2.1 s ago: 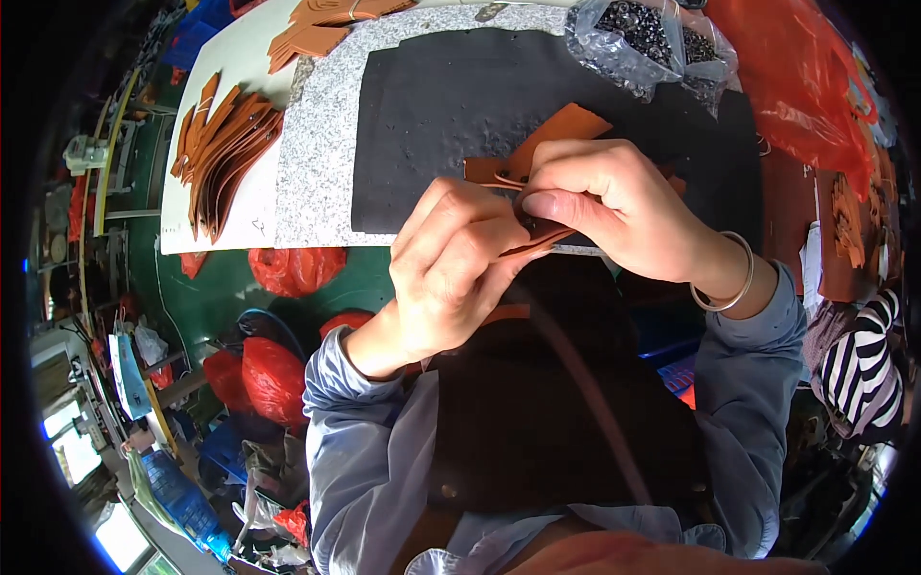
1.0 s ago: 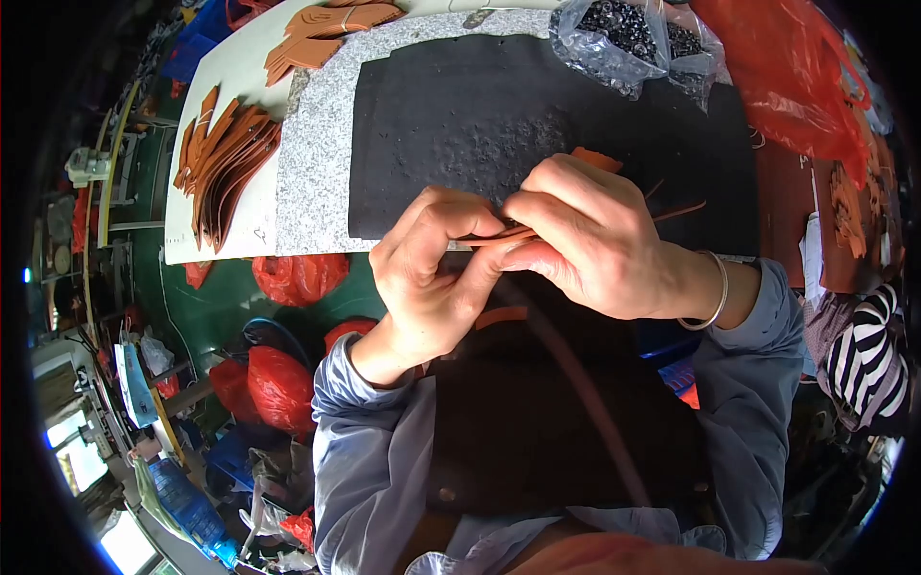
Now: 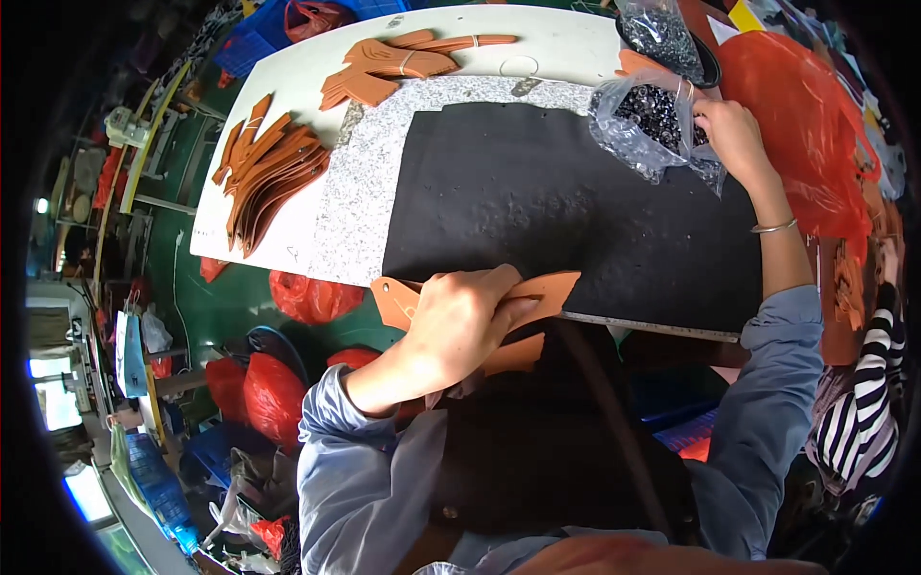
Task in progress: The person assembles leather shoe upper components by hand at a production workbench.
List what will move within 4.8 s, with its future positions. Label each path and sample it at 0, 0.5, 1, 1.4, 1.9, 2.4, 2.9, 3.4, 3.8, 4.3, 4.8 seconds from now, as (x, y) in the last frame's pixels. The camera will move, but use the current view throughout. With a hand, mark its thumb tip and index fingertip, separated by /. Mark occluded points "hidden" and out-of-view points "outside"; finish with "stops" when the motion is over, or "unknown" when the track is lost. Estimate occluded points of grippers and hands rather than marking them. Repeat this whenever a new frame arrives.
riveted brown leather shoe upper with strap: (504, 299) (509, 270) (515, 278) (517, 275) (502, 281) (429, 271) (509, 316) (463, 251) (355, 121) (283, 185) (284, 174)
left hand: (528, 302)/(509, 296) (533, 266)/(521, 251) (548, 291)/(523, 277) (552, 286)/(527, 259) (530, 279)/(521, 263) (553, 322)/(545, 306) (544, 325)/(532, 309) (566, 373)/(559, 372) (479, 371)/(490, 348) (228, 238)/(203, 223) (236, 210)/(234, 194)
right hand: (700, 116)/(694, 112) (656, 167)/(647, 156) (572, 267)/(593, 259) (561, 260)/(569, 250) (648, 101)/(649, 95) (557, 289)/(556, 293) (539, 343)/(561, 302) (537, 277)/(480, 269) (363, 162)/(355, 178) (280, 218)/(276, 177) (307, 221)/(279, 174)

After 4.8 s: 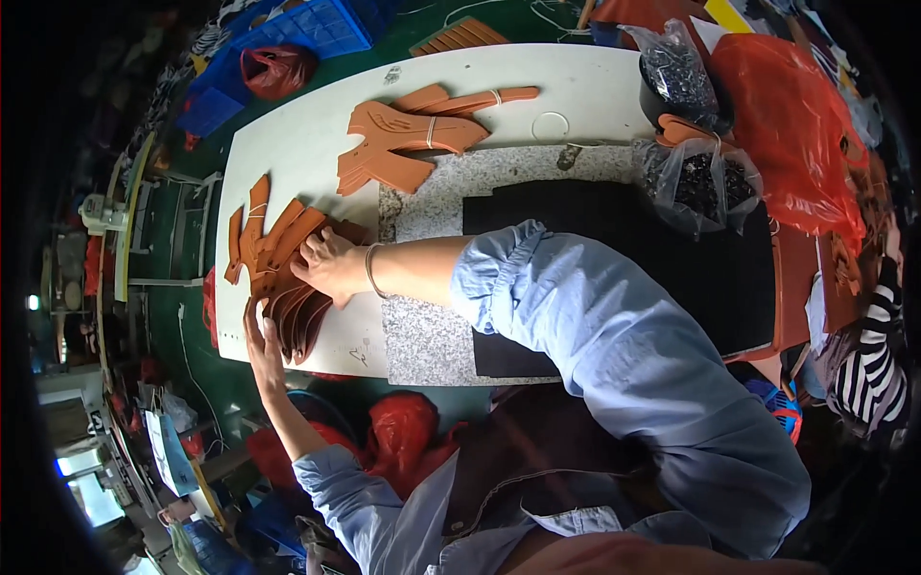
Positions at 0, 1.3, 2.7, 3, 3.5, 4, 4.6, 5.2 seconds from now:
stack of riveted brown leather uppers: (295, 280) (305, 284) (347, 256) (297, 276) (537, 251) (756, 319) (772, 371) (790, 358)
left hand: (267, 316)/(254, 295) (286, 292)/(283, 278) (330, 281)/(312, 276) (249, 315)/(256, 282) (470, 315)/(450, 234) (766, 320)/(757, 280) (751, 209)/(739, 196) (807, 320)/(809, 309)
right hand: (342, 307)/(297, 263) (323, 260)/(279, 257) (327, 254)/(332, 242) (311, 283)/(302, 268) (565, 313)/(553, 269) (762, 349)/(766, 316) (770, 403)/(778, 378) (776, 383)/(788, 344)

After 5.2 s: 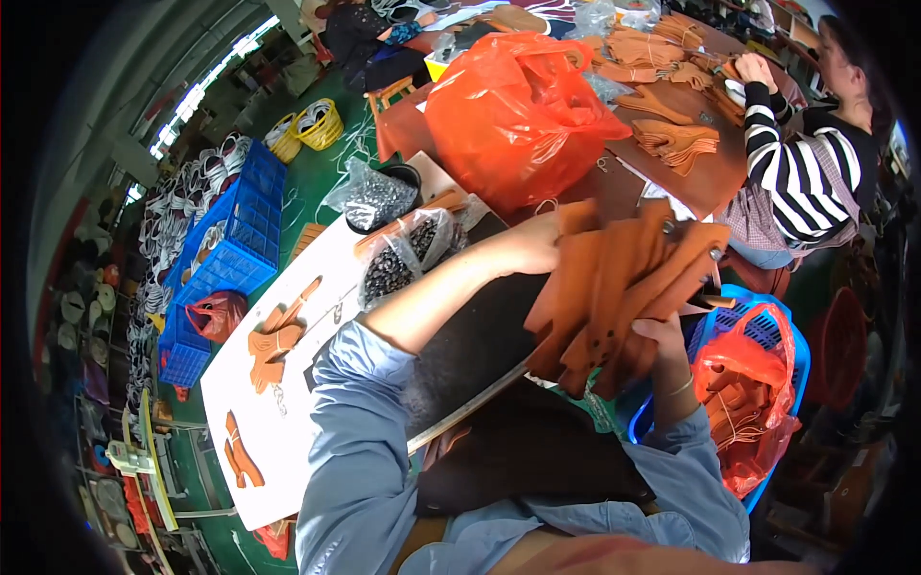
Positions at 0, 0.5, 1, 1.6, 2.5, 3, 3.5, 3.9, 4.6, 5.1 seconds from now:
stack of riveted brown leather uppers: (626, 295) (510, 346) (524, 342) (537, 330) (634, 440) (682, 345) (730, 429) (737, 417) hidden hidden
white rubber band: (547, 208) (530, 234) (477, 252) (491, 331) (548, 365) (686, 342) hidden hidden hidden hidden
white rubber band: (266, 358) (266, 358) (266, 358) (266, 358) (266, 358) (266, 358) (266, 358) (266, 358) (266, 358) (292, 338)
left hand: (582, 257)/(582, 244) (511, 246)/(500, 258) (499, 263)/(448, 264) (430, 297)/(434, 288) (487, 445)/(470, 417) (470, 386)/(485, 355) (449, 371)/(456, 359) (432, 390)/(432, 376) (265, 371)/(265, 368) (288, 461)/(284, 455)
right hand: (634, 328)/(626, 282) (540, 373)/(518, 331) (545, 336)/(522, 316) (569, 353)/(562, 319) (665, 431)/(628, 406) (699, 378)/(700, 364) (742, 430)/(743, 424) (749, 397)/(747, 397) (425, 289)/(420, 279) (298, 340)/(298, 313)

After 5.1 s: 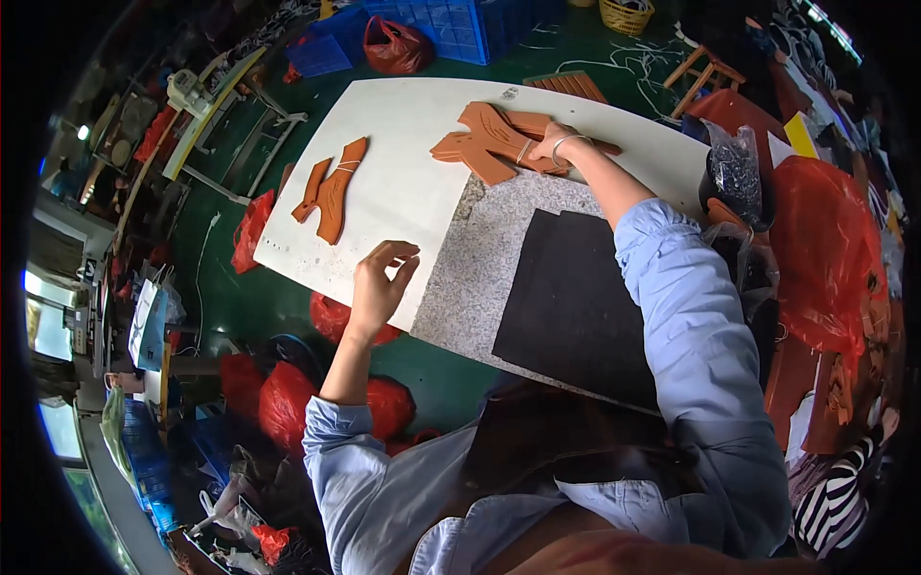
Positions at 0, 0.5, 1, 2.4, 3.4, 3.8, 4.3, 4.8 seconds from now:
bundle of brown leather upper panels: (497, 141) (485, 135) (462, 228) (447, 226) (489, 231) (508, 215) (497, 232) (544, 243)
white rubber band: (522, 149) (477, 174) (488, 270) (638, 219) (623, 238) stops
left hand: (415, 258)/(416, 248) (436, 187)/(467, 189) (484, 228)/(496, 208) (457, 212)/(445, 187) (505, 249)/(486, 217) (482, 245)/(468, 210) (497, 217)/(506, 216) (510, 285)/(501, 255)
right hand: (528, 159)/(546, 137) (492, 182)/(493, 163) (519, 271)/(505, 260) (643, 250)/(640, 240) (547, 275)/(538, 260) (585, 267)/(578, 238) (678, 217)/(674, 189) (545, 270)/(546, 260)

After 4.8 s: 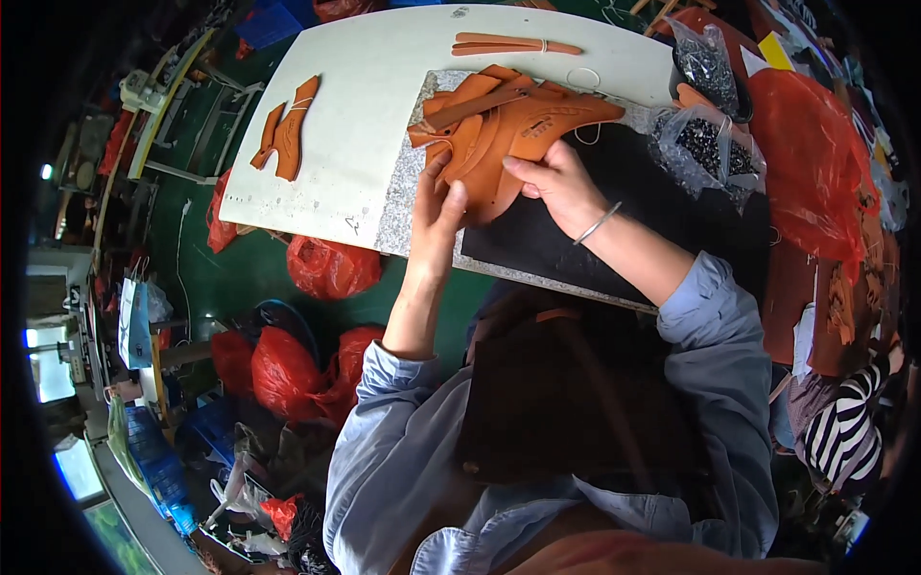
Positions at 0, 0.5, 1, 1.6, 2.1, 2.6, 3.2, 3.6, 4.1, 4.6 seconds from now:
bundle of brown leather straps: (701, 103) (701, 103) (698, 115) (708, 179) (698, 243) (687, 248) (681, 241) (682, 223) (715, 237) (715, 237)
single brown leather strap: hidden hidden hidden hidden hidden hidden hidden hidden (686, 208) (717, 256)
single brown leather upper panel: hidden hidden hidden hidden hidden hidden hidden hidden (506, 160) (526, 168)
white rubber band: hidden hidden (703, 123) (705, 180) (684, 242) (666, 208) hidden hidden hidden hidden
left hand: (467, 181)/(455, 158) (452, 213)/(440, 185) (443, 210)/(433, 181) (599, 230)/(622, 205) (680, 235)/(691, 237) (666, 195)/(672, 200) (748, 203)/(762, 193) (566, 232)/(588, 211) (458, 207)/(441, 180) (477, 200)/(470, 194)
right hand: (501, 160)/(502, 151) (684, 109)/(683, 106) (724, 141)/(713, 126) (739, 207)/(740, 187) (691, 251)/(695, 224) (687, 252)/(689, 240) (681, 244)/(697, 222) (692, 220)/(695, 202) (717, 212)/(723, 209) (735, 257)/(739, 259)

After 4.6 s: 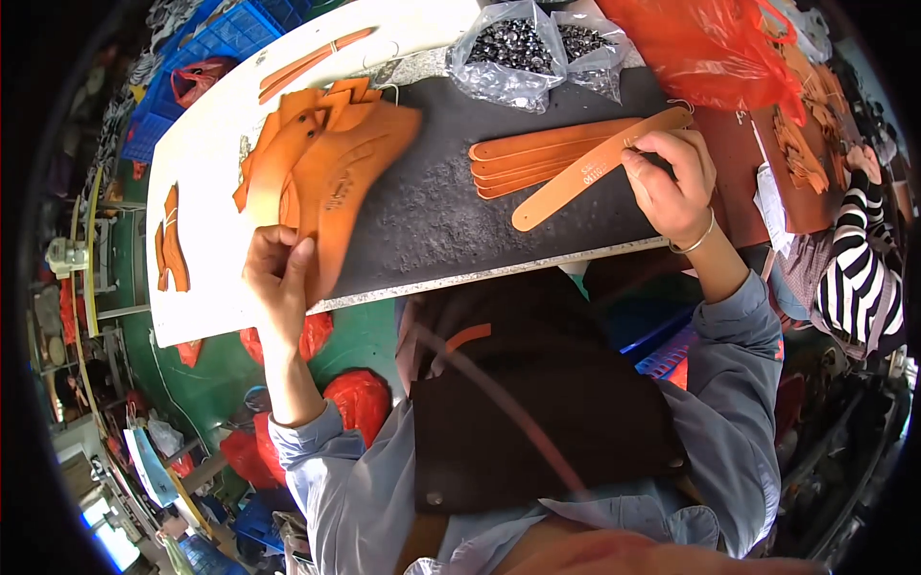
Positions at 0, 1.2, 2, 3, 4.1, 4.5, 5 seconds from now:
single brown leather strap: (602, 162) (509, 231) (506, 222) (460, 229) (497, 205) (507, 206) (458, 266)
single brown leather upper panel: (338, 180) (496, 193) (490, 187) (438, 194) (463, 195) (472, 194) (414, 201)
left hand: (305, 238)/(295, 237) (417, 305)/(427, 277) (409, 289)/(417, 259) (449, 273)/(438, 232) (450, 285)/(441, 269) (453, 290)/(445, 272) (448, 282)/(422, 277)
right hand: (629, 153)/(632, 153) (579, 42)/(578, 34) (580, 8)/(573, 7) (458, 249)/(471, 235) (489, 52)/(482, 41) (509, 29)/(504, 27) (425, 245)/(432, 240)

